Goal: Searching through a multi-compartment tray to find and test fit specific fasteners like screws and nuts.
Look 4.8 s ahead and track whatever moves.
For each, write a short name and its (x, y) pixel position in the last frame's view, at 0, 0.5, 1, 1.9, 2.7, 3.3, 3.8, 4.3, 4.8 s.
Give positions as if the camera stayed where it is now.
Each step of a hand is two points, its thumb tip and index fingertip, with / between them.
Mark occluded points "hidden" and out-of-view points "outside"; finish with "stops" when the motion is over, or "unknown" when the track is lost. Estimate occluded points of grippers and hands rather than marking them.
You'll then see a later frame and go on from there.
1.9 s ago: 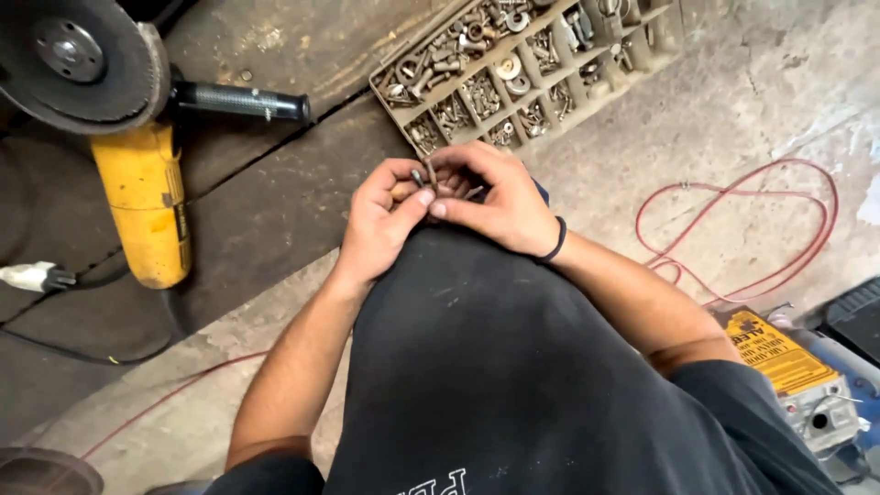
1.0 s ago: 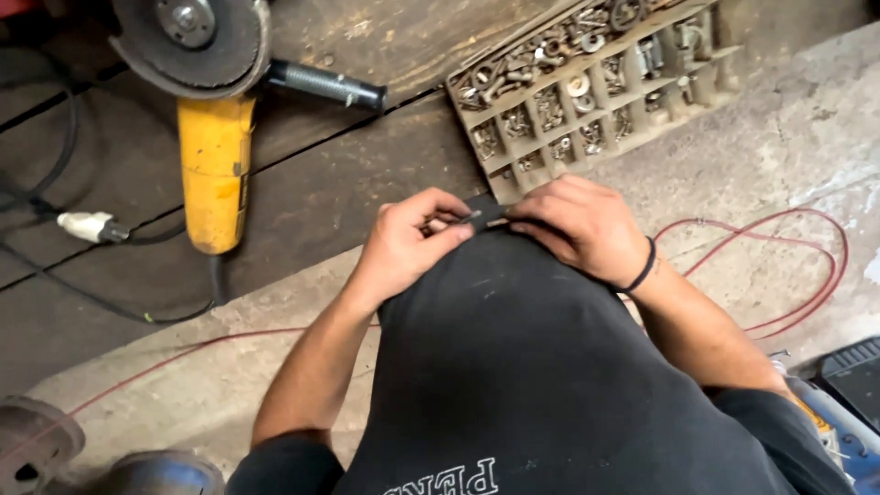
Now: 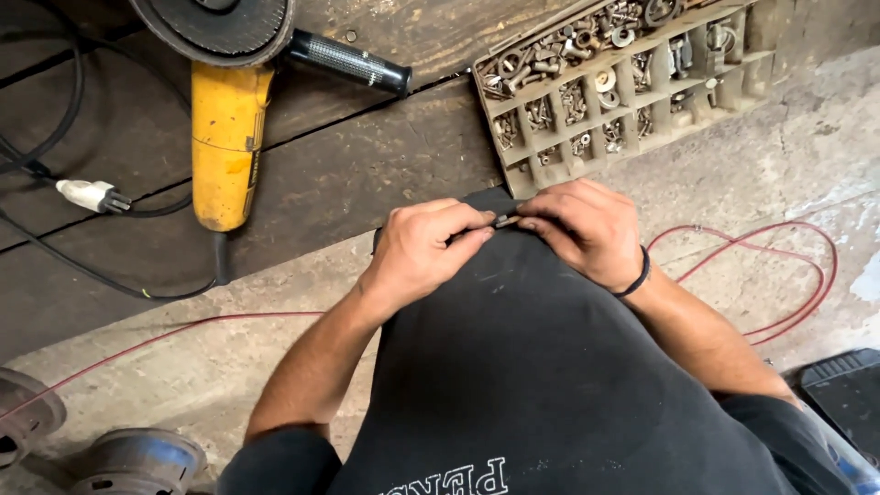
short dark bolt: (495, 220) (493, 220) (524, 231) (588, 182) (534, 159) (526, 165) (525, 162) (540, 159) (600, 144)
thin rusty screw: (510, 220) (522, 206) (540, 228) (650, 176) (568, 154) (542, 163) (547, 155) (602, 167) (624, 142)
left hand: (488, 230)/(491, 226) (484, 228)/(489, 215) (524, 238)/(535, 221) (577, 192)/(590, 176) (534, 175)/(536, 151) (524, 185)/(526, 157) (524, 181)/(526, 157) (564, 173)/(562, 164) (629, 154)/(620, 137)
right hand: (520, 218)/(519, 209) (539, 205)/(540, 197) (550, 227)/(545, 219) (667, 178)/(662, 170) (570, 170)/(565, 154) (548, 171)/(547, 160) (548, 172)/(546, 159) (602, 181)/(605, 170) (773, 87)/(790, 51)

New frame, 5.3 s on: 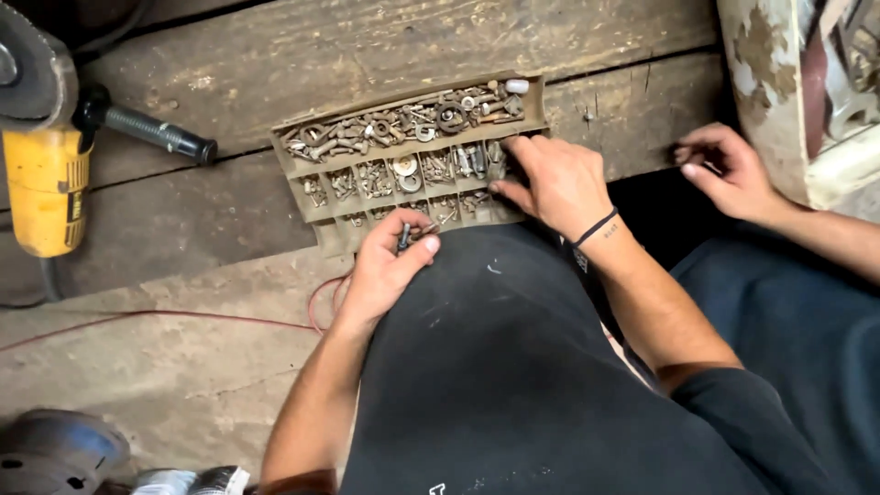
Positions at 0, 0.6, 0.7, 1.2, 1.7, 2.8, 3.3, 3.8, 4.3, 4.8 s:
short dark bolt: (404, 237) (384, 221) (378, 218) (366, 222) (362, 230) (355, 230) (357, 224) (370, 213) (441, 204) (453, 219)
thin rusty screw: (429, 228) (409, 218) (405, 215) (393, 218) (389, 223) (380, 224) (379, 214) (391, 204) (465, 198) (476, 193)
metal hose clamp ring: hidden hidden hidden hidden hidden hidden hidden (482, 144) (444, 109) (444, 109)
chunky gray metal fitting: hidden (502, 153) (513, 158) (487, 106) stops
left hand: (432, 242)/(430, 227) (412, 226)/(414, 213) (407, 224)/(409, 211) (395, 228)/(395, 221) (388, 236)/(395, 219) (372, 240)/(378, 221) (366, 233)/(378, 206) (380, 226)/(390, 195) (449, 217)/(471, 180) (433, 179)/(474, 187)
right hand: (496, 190)/(507, 149) (493, 186)/(525, 157) (504, 185)/(533, 156) (520, 129)/(539, 131) (509, 165)/(539, 156) (497, 194)/(515, 185) (496, 192)/(519, 175) (493, 178)/(498, 157) (475, 219)/(479, 188) (474, 205)/(481, 199)

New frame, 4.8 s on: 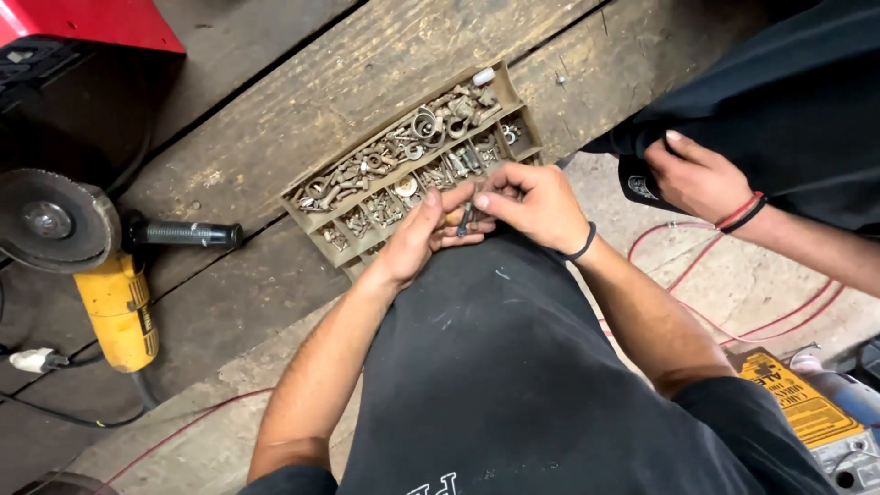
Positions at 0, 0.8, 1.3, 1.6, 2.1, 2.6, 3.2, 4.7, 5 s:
short dark bolt: (465, 220) hidden hidden hidden (293, 226) hidden hidden (300, 297) hidden
left hand: (433, 190)/(475, 184) (379, 250)/(394, 238) (383, 242)/(394, 228) (383, 239)/(394, 224) (301, 231)/(306, 207) (300, 238)/(317, 225) (293, 255)/(297, 239) (316, 298)/(326, 279) (366, 287)/(367, 270)
right hand: (479, 200)/(485, 192) (519, 133)/(526, 133) (518, 139)/(525, 140) (531, 139)/(534, 140) (538, 145)/(544, 147) (434, 218)/(432, 166) (442, 229)/(458, 216) (411, 283)/(413, 257) (428, 295)/(417, 261)

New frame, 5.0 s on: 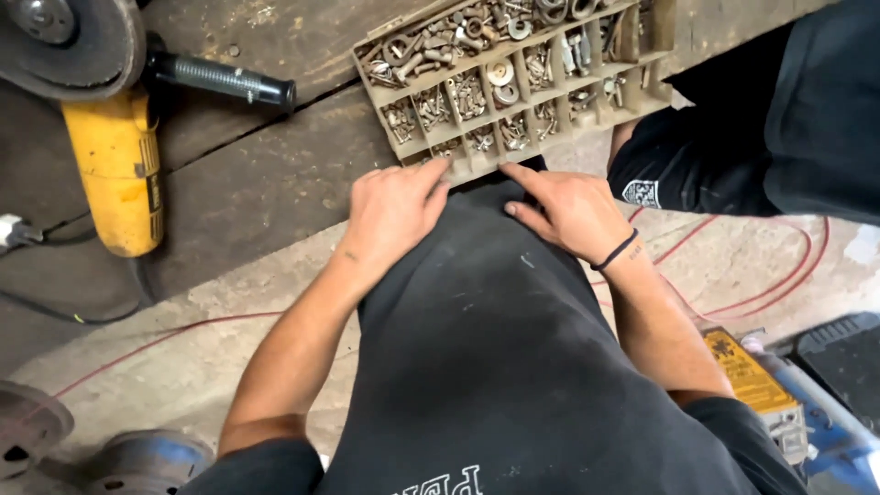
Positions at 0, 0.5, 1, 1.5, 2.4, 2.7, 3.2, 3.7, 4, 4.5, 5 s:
short dark bolt: hidden hidden hidden outside (398, 3) (407, 13) (404, 0) outside stops
left hand: (445, 187)/(446, 169) (462, 164)/(441, 169) (542, 113)/(535, 102) outside outside (441, 8)/outside outside outside outside outside outside
right hand: (512, 207)/(503, 167) (617, 157)/(609, 119) (645, 137)/(648, 118) (650, 141)/(650, 109) (469, 104)/(519, 9) (513, 76)/(544, 9) (460, 135)/(458, 61) (492, 101)/(519, 28) (517, 80)/(536, 17) (510, 88)/(523, 8) (531, 84)/(536, 18)

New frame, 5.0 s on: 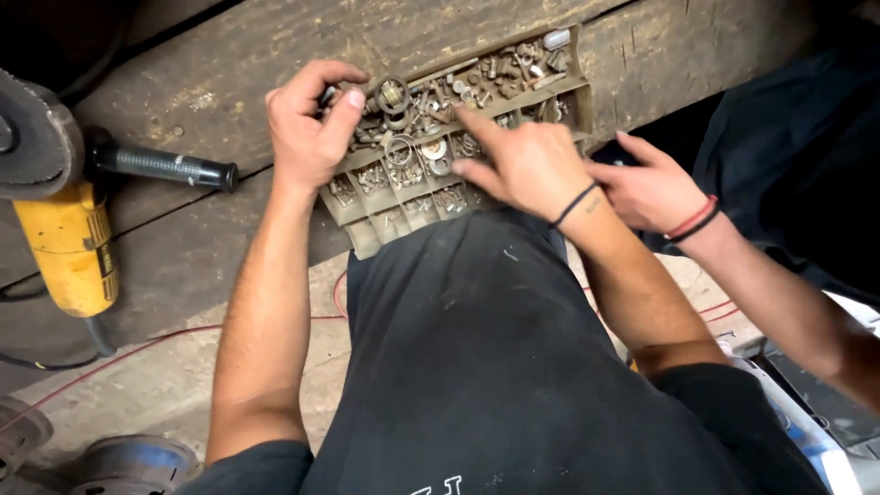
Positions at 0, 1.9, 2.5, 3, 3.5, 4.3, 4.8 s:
left hand: (358, 91)/(362, 81) (353, 95)/(358, 80) (356, 98)/(361, 85) (360, 105)/(364, 89) (363, 101)/(368, 88) (363, 103)/(370, 87) (323, 97)/(355, 79)
right hand: (449, 168)/(456, 103) (437, 152)/(434, 98) (678, 43)/(660, 66) (701, 21)/(684, 59) (446, 153)/(452, 99) (388, 183)/(380, 126) (458, 142)/(461, 100)

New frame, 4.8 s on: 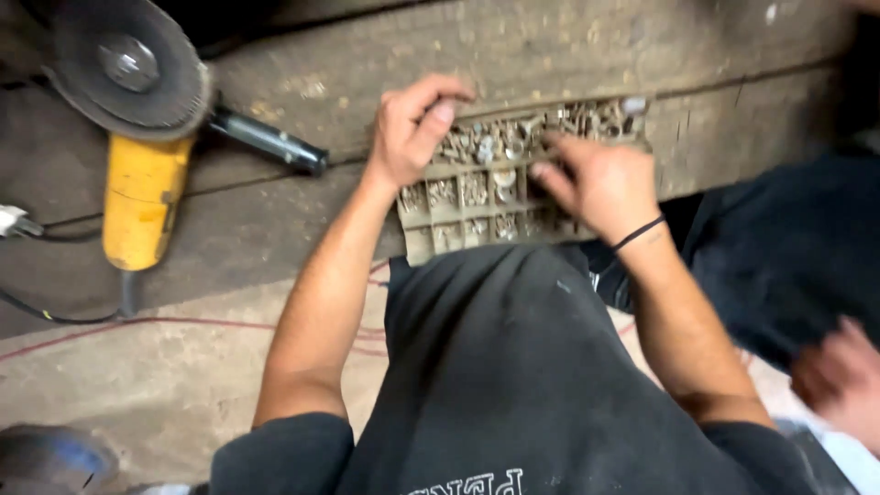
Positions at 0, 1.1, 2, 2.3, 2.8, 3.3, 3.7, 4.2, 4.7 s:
short dark bolt: hidden hidden (428, 182) (406, 128) (384, 157) (367, 179) stops
left hand: (450, 103)/(471, 95) (539, 185)/(499, 163) (458, 187)/(478, 137) (353, 96)/(414, 59) (362, 132)/(371, 90) (385, 186)/(387, 144) (386, 189)/(393, 150) stops
right hand: (533, 171)/(541, 136) (576, 224)/(568, 189) (498, 240)/(499, 211) (497, 240)/(505, 210) (380, 206)/(399, 141) (396, 197)/(416, 141) (383, 206)/(397, 160) (392, 200)/(406, 151) (445, 242)/(448, 222)

